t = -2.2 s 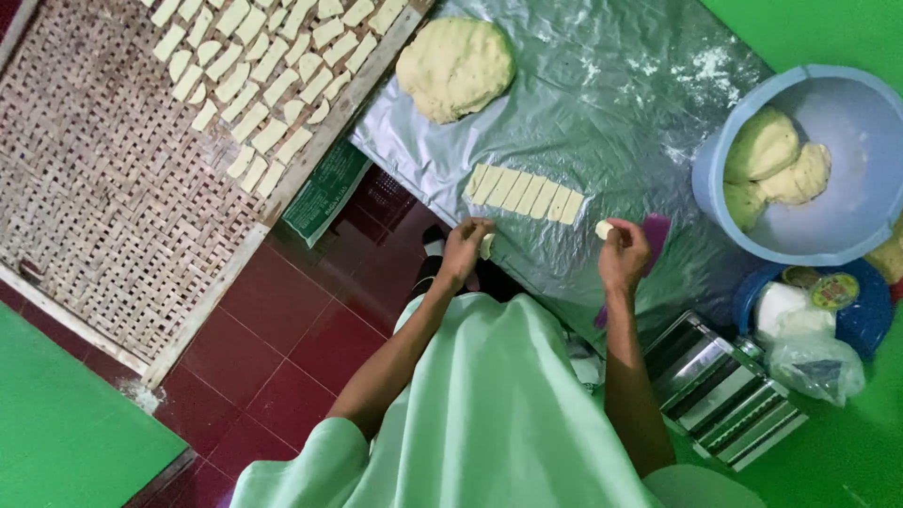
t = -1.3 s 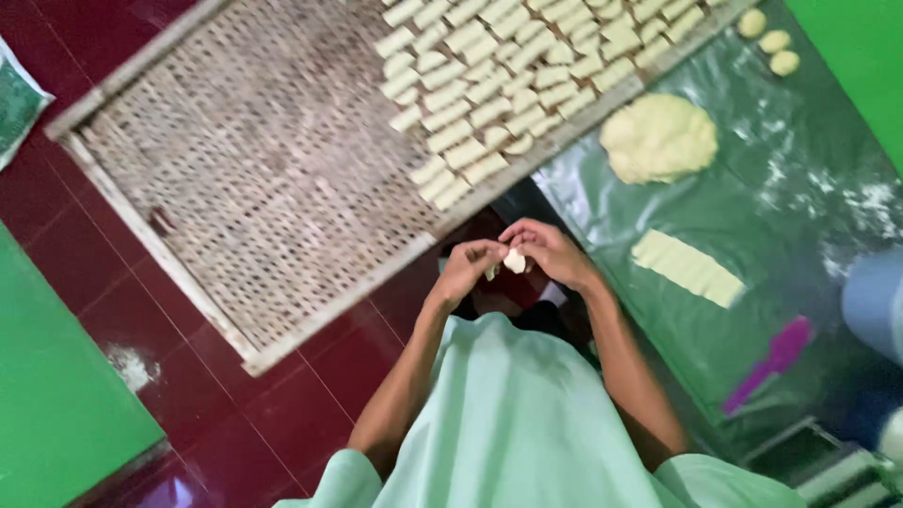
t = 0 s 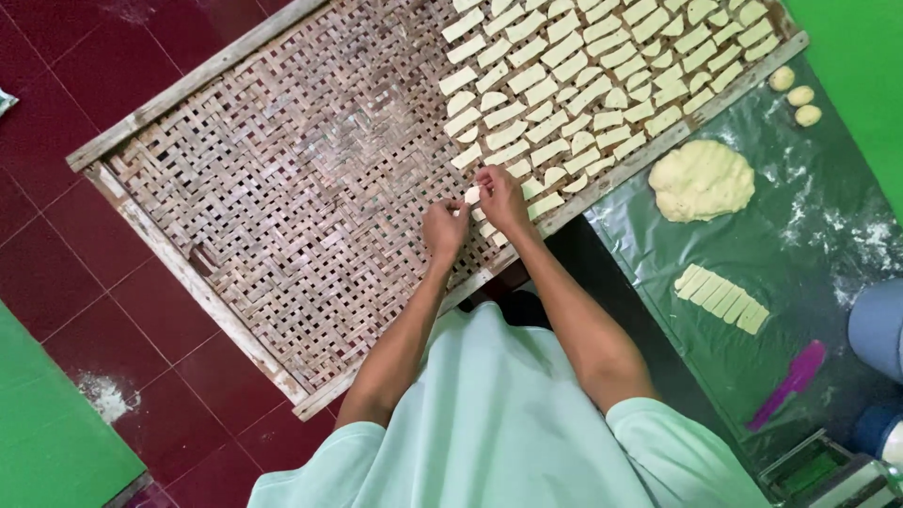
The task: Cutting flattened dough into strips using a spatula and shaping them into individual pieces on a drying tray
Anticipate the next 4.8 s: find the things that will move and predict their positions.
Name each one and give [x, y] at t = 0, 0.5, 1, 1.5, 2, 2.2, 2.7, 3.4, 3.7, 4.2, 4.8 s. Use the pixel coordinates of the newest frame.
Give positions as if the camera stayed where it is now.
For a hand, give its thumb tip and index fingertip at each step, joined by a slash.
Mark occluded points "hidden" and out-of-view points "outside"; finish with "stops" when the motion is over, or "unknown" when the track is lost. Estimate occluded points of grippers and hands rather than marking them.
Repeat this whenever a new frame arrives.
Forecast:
small rounded dough piece: [473, 195] [471, 192] [482, 186] [494, 179] stops
small rounded dough piece: [456, 212] [457, 199] [459, 184] [482, 175] [484, 177] [488, 172] [479, 150] stops
pale dough strip: [686, 278] [686, 278] [686, 278] [686, 278] [686, 278] [686, 278] [686, 278] [686, 278] [686, 278] [686, 278] [725, 245]
left hand: [465, 208]/[461, 209] [458, 196]/[456, 197] [452, 177]/[446, 173] [475, 182]/[469, 177] [474, 184]/[470, 179] [473, 182]/[468, 176] [542, 227]/[547, 223] [688, 274]/[680, 267] [706, 266]/[702, 251] [705, 256]/[704, 253] [717, 257]/[715, 251]
right hand: [482, 190]/[478, 180] [483, 183]/[484, 178] [463, 185]/[464, 177] [491, 172]/[493, 164] [492, 174]/[495, 170] [499, 165]/[499, 162] [616, 240]/[620, 229] [766, 304]/[774, 301] [802, 302]/[823, 291] [809, 288]/[828, 279] [791, 292]/[798, 278]

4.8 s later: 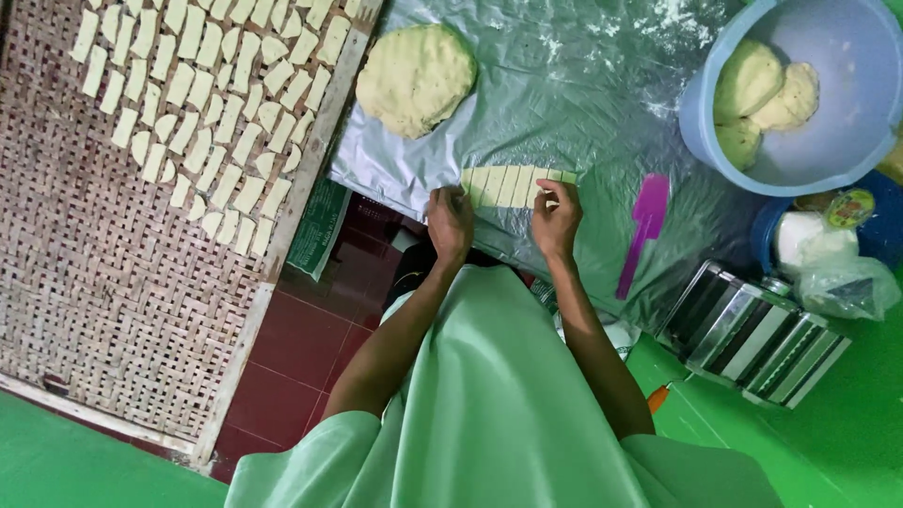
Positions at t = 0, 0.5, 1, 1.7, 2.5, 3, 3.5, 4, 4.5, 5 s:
pale dough strip: [467, 185] [469, 192] [467, 188] [412, 241] [140, 240] [124, 213] [114, 211] [108, 207] stops
left hand: [467, 199]/[462, 194] [469, 196]/[459, 193] [464, 190]/[455, 182] [404, 246]/[393, 236] [127, 253]/[114, 249] [119, 224]/[104, 217] [120, 229]/[101, 223] [243, 251]/[244, 244] [416, 277]/[415, 265] [459, 266]/[450, 247]
right hand: [543, 196]/[537, 183] [500, 202]/[495, 190] [481, 197]/[472, 203] [419, 228]/[422, 228] [154, 229]/[158, 226] [138, 199]/[135, 196] [125, 191]/[124, 193] [267, 222]/[262, 213] [468, 265]/[467, 254] [528, 267]/[530, 258]

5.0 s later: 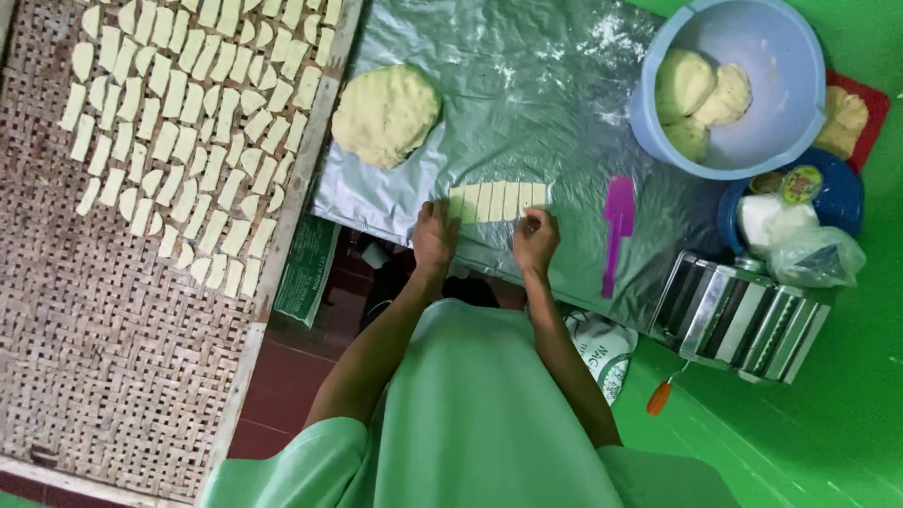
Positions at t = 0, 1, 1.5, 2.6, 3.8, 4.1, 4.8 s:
pale dough strip: [457, 205] [457, 205] [457, 205] [465, 206] [263, 243] [135, 229] [67, 205]
left hand: [457, 222]/[447, 204] [472, 235]/[466, 219] [466, 227]/[460, 227] [462, 220]/[461, 219] [232, 253]/[228, 243] [97, 240]/[87, 234] [55, 216]/[41, 213]
right hand: [524, 221]/[525, 211] [518, 229]/[512, 222] [518, 239]/[513, 232] [518, 245]/[515, 235] [264, 229]/[266, 226] [140, 214]/[145, 212] [72, 187]/[66, 181]

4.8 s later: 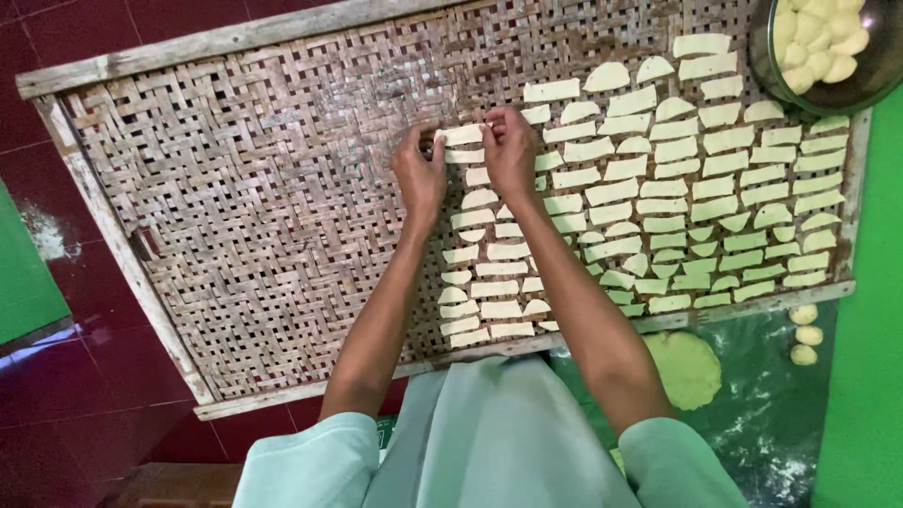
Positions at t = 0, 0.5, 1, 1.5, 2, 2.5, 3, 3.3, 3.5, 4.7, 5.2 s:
pale dough strip: [461, 135] [444, 151] stops
pale dough strip: [725, 447] [725, 447] [725, 447] [725, 447] [725, 447] [725, 447] [725, 447] [743, 445] [751, 453] [529, 324] [396, 170]
left hand: [441, 136]/[435, 124] [411, 149]/[409, 144] [618, 333]/[618, 322] [751, 481]/[764, 467] [750, 482]/[766, 469] [762, 480]/[770, 472] [784, 487]/[788, 481] [792, 492]/[794, 486] [799, 498]/[805, 494] [515, 358]/[503, 342] [357, 173]/[350, 166]
right hand: [487, 127]/[489, 117] [501, 138]/[499, 126] [654, 341]/[654, 331] [790, 490]/[797, 481] outside/[787, 500] outside/[766, 507] outside/[765, 505] outside/[776, 502] [759, 501]/[793, 488] [554, 356]/[550, 341] [407, 180]/[408, 163]

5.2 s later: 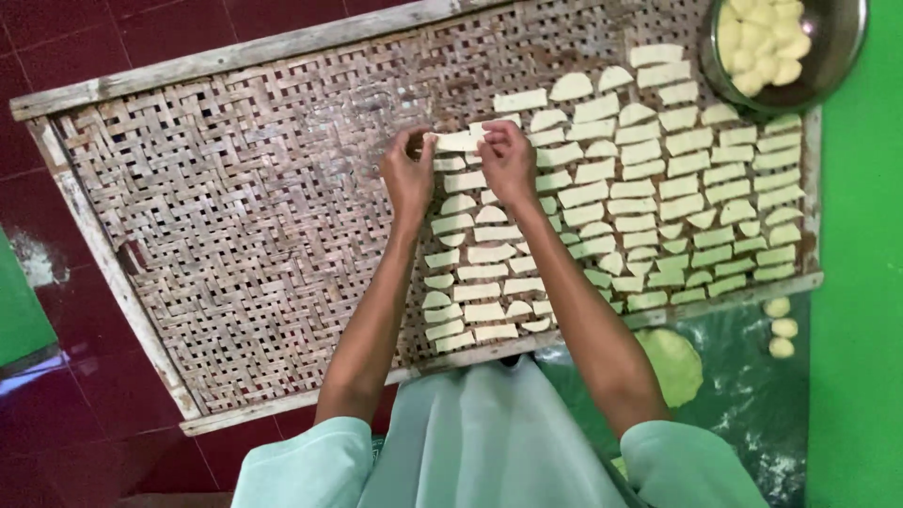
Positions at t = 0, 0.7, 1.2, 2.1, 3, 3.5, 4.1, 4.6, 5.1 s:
pale dough strip: [456, 143] [444, 104] [350, 95] stops
pale dough strip: hidden hidden hidden outside outside [768, 496] [582, 268] [456, 62] outside
left hand: [433, 137]/[426, 129] [424, 105]/[416, 94] [444, 150]/[439, 145] [749, 449]/[747, 437] [771, 477]/[778, 464] [735, 446]/[734, 434] [562, 268]/[553, 245] [440, 76]/[431, 57] [441, 10]/outside
right hand: [481, 144]/[483, 127] [468, 100]/[470, 95] [501, 165]/[500, 159] [820, 463]/[829, 456] [803, 474]/[805, 474] [765, 465]/[764, 455] [597, 266]/[598, 250] [481, 65]/[482, 46] outside

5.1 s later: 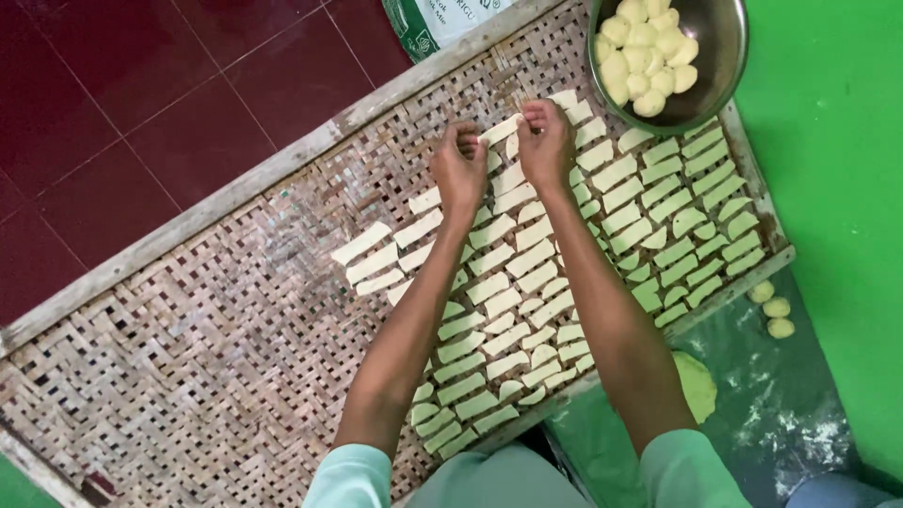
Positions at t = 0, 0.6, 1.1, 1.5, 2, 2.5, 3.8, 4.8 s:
pale dough strip: [501, 130] [497, 133] [578, 112] stops
pale dough strip: outside outside outside outside outside outside outside [591, 217]
left hand: [486, 143]/[476, 127] [465, 157]/[460, 144] [616, 386]/[614, 377] outside outside outside outside [582, 257]/[572, 248]
right hand: [520, 121]/[524, 106] [528, 128]/[527, 124] [649, 345]/[652, 338] outside outside outside outside [637, 248]/[635, 242]

